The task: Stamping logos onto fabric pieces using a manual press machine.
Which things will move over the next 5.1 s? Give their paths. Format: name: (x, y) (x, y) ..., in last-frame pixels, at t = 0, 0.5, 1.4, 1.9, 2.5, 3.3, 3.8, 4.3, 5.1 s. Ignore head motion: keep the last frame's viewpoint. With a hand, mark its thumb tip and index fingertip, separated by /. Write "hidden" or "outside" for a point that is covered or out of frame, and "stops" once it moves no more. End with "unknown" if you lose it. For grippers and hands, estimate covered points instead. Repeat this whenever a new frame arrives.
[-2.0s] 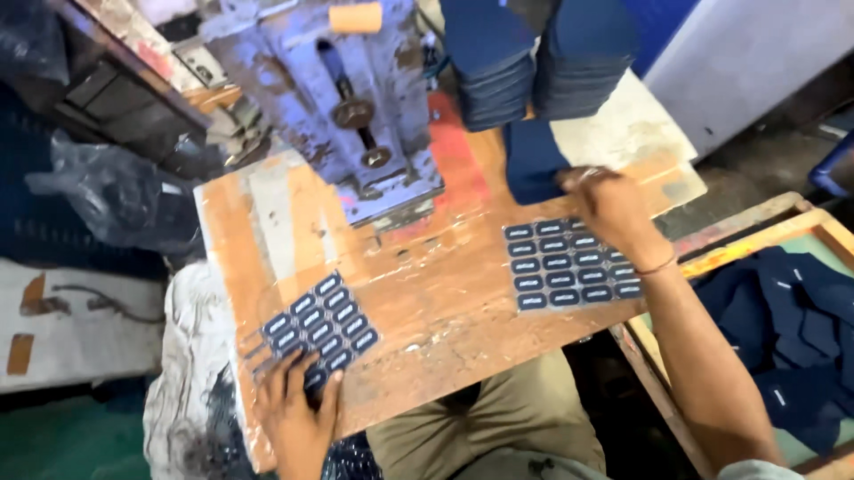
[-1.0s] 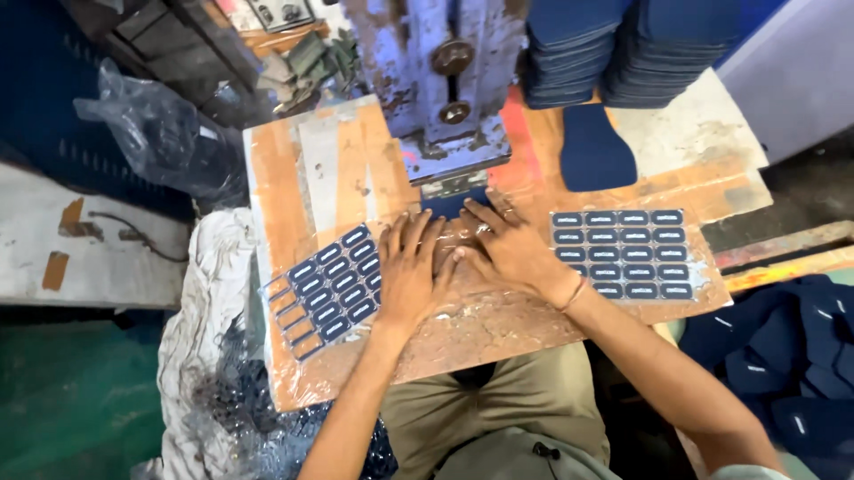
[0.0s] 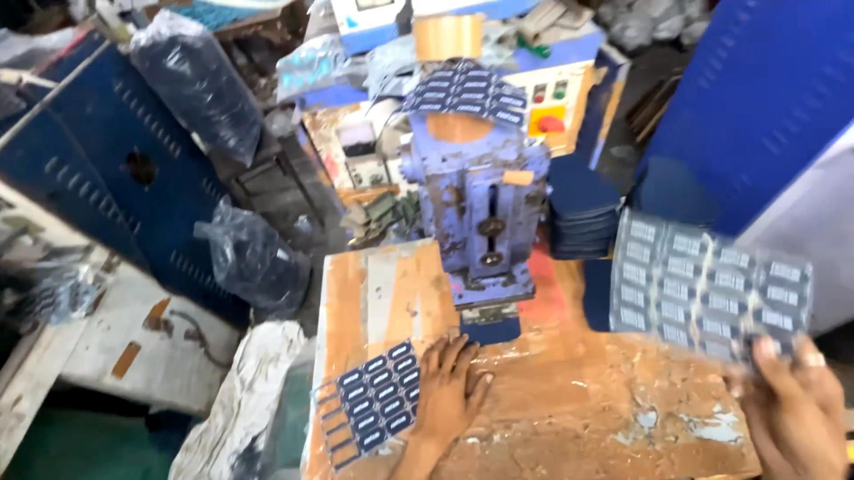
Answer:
full logo transfer sheet: (710, 287) (545, 51) (653, 76) (481, 97) (480, 97) (480, 97) (480, 97) hidden hidden
partly used logo transfer sheet: (372, 401) (372, 401) (372, 401) (372, 401) (372, 401) (372, 401) (372, 401) (360, 410) (574, 428)
partly used logo transfer sheet: (460, 93) (460, 93) (445, 58) (333, 216) (362, 296) stops
left hand: (489, 377)/(475, 346) (486, 375)/(471, 344) (404, 66)/(407, 60) (312, 262)/(317, 246) (482, 454)/(496, 445) unknown
right hand: (764, 348)/(764, 335) (602, 83)/(597, 74) (710, 112)/(705, 102) (539, 89)/(534, 83) (568, 376)/(562, 368) (567, 386)/(562, 377) (576, 386)/(570, 375) (570, 387)/(566, 378) (617, 422)/(622, 415)

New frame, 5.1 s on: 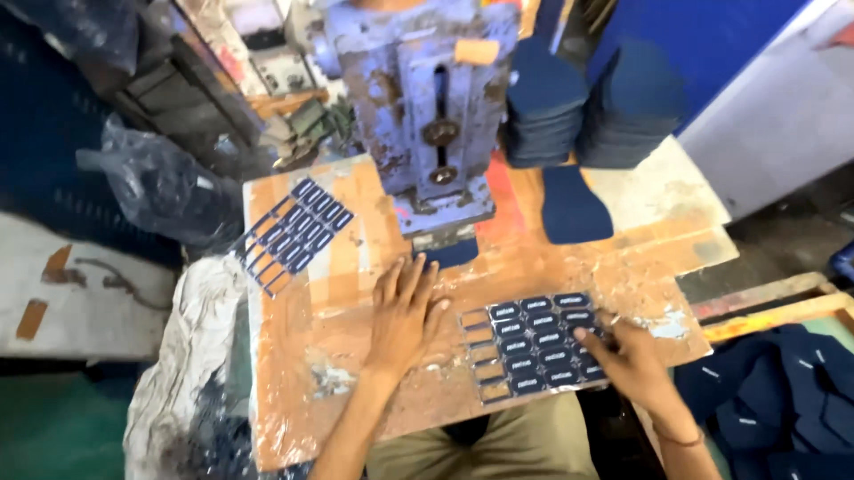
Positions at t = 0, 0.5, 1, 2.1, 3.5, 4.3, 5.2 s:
navy fabric piece: (451, 252) hidden hidden hidden hidden (424, 313) (328, 354)
navy fabric piece: (574, 207) (574, 207) (574, 207) (574, 207) (574, 207) (574, 207) (567, 183)
partly used logo transfer sheet: (536, 347) (473, 264) (471, 266) (476, 268) (476, 269) (425, 394) (595, 315)
left hand: (445, 303)/(429, 264) (423, 303)/(406, 251) (420, 306)/(429, 258) (503, 422)/(496, 388) (449, 253)/(423, 217) (428, 312)/(409, 300) (329, 361)/(303, 336)
right hand: (579, 334)/(582, 326) (511, 251)/(519, 225) (510, 252)/(524, 217) (498, 459)/(482, 425) (553, 315)/(553, 306) (475, 419)/(458, 400) (600, 224)/(592, 215)

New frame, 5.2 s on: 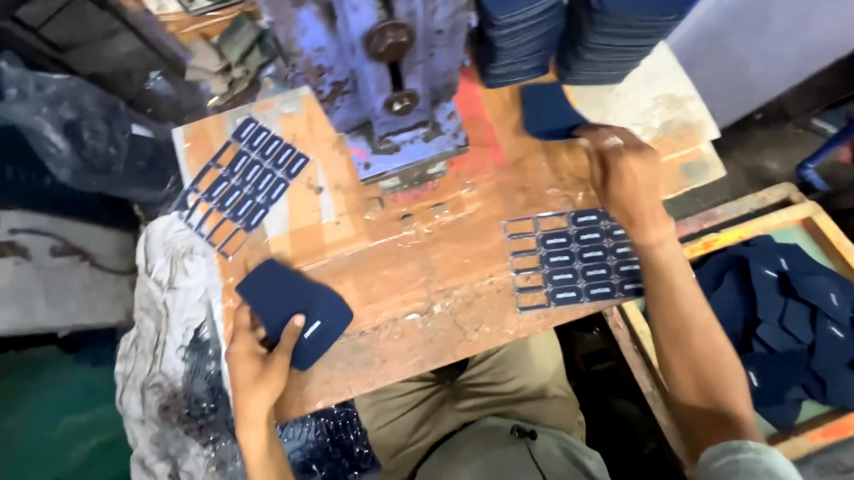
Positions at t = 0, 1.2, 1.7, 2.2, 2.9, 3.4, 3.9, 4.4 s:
navy fabric piece: (295, 312) (280, 301) (280, 301) (280, 301) (280, 301) (256, 315) (488, 278) hidden
navy fabric piece: (551, 113) (426, 194) (426, 194) hidden hidden hidden hidden hidden
partly used logo transfer sheet: (576, 259) (659, 275) (465, 246) (449, 204) stops
left hand: (296, 319)/(266, 295) (430, 252)/(410, 213) (429, 264)/(410, 207) (416, 256)/(405, 209) (415, 254)/(405, 208) (270, 333)/(200, 315) (430, 304)/(405, 272) (391, 313)/(364, 283)
right hand: (586, 160)/(578, 150) (670, 280)/(710, 258) (498, 227)/(498, 193) (483, 186)/(502, 139) (482, 182)/(501, 137) (545, 241)/(548, 223) (522, 304)/(524, 301) (685, 317)/(677, 315)

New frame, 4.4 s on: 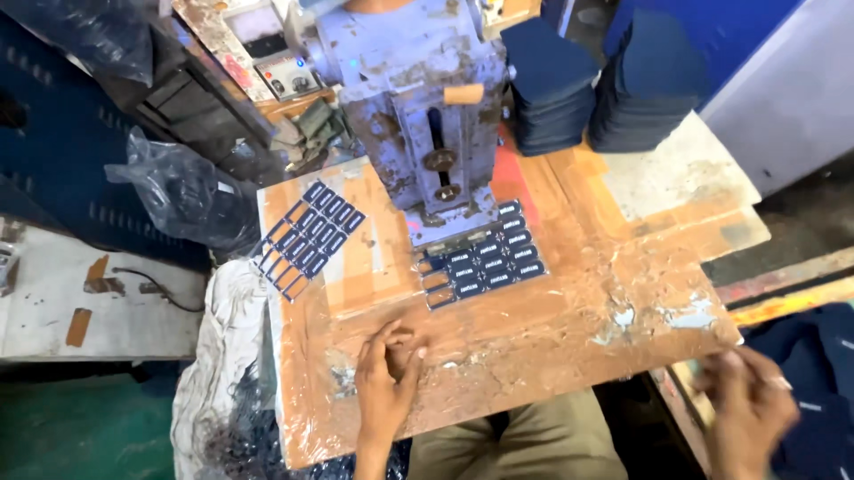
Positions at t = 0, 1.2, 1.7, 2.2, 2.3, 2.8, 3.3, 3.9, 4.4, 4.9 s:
navy fabric piece: hidden (391, 311) (432, 343) (397, 327) (374, 326) (335, 329) (334, 342) stops
navy fabric piece: hidden hidden hidden hidden hidden (572, 196) (456, 242) (447, 246) (447, 246) hidden
partly used logo transfer sheet: (480, 260) (456, 331) (475, 453) (636, 275) (636, 275) (636, 275) (636, 275) (703, 291) (481, 260) (471, 236)
left hand: (420, 351)/(395, 321) (423, 341)/(385, 301) (418, 314)/(423, 310) (442, 353)/(441, 321) (416, 349)/(416, 321) (381, 350)/(380, 329) (462, 291)/(444, 251) (460, 293)/(441, 259) (457, 304)/(435, 251) (454, 289)/(435, 255)
right hand: (727, 358)/(719, 356) (481, 316)/(487, 275) (536, 471)/(518, 462) (699, 155)/(742, 102) (687, 100)/(724, 36) (619, 252)/(623, 244) (481, 286)/(477, 244) (735, 302)/(758, 292) (522, 257)/(519, 233) (515, 220)/(516, 192)

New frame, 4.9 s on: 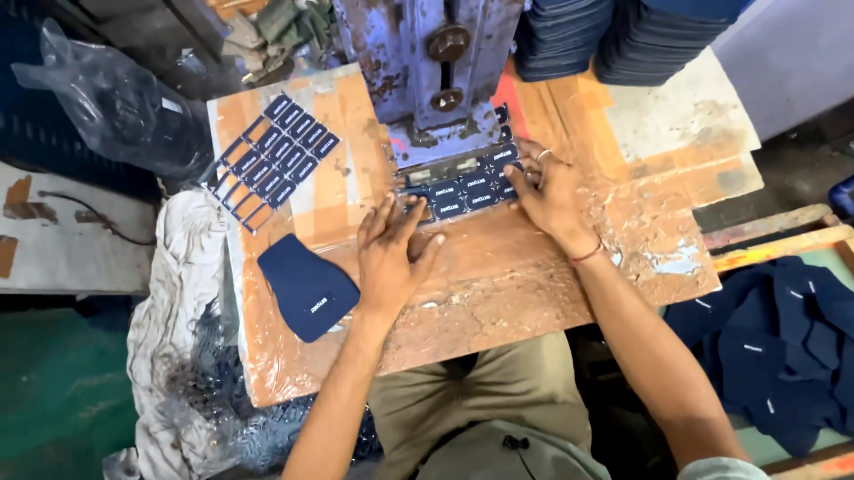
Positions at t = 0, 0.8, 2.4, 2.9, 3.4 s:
partly used logo transfer sheet: (460, 183) (464, 181) (456, 183) (481, 158) (441, 293)
left hand: (440, 238)/(421, 200) (437, 252)/(415, 202) (386, 266)/(354, 230) (460, 157)/(400, 94) (426, 305)/(405, 265)

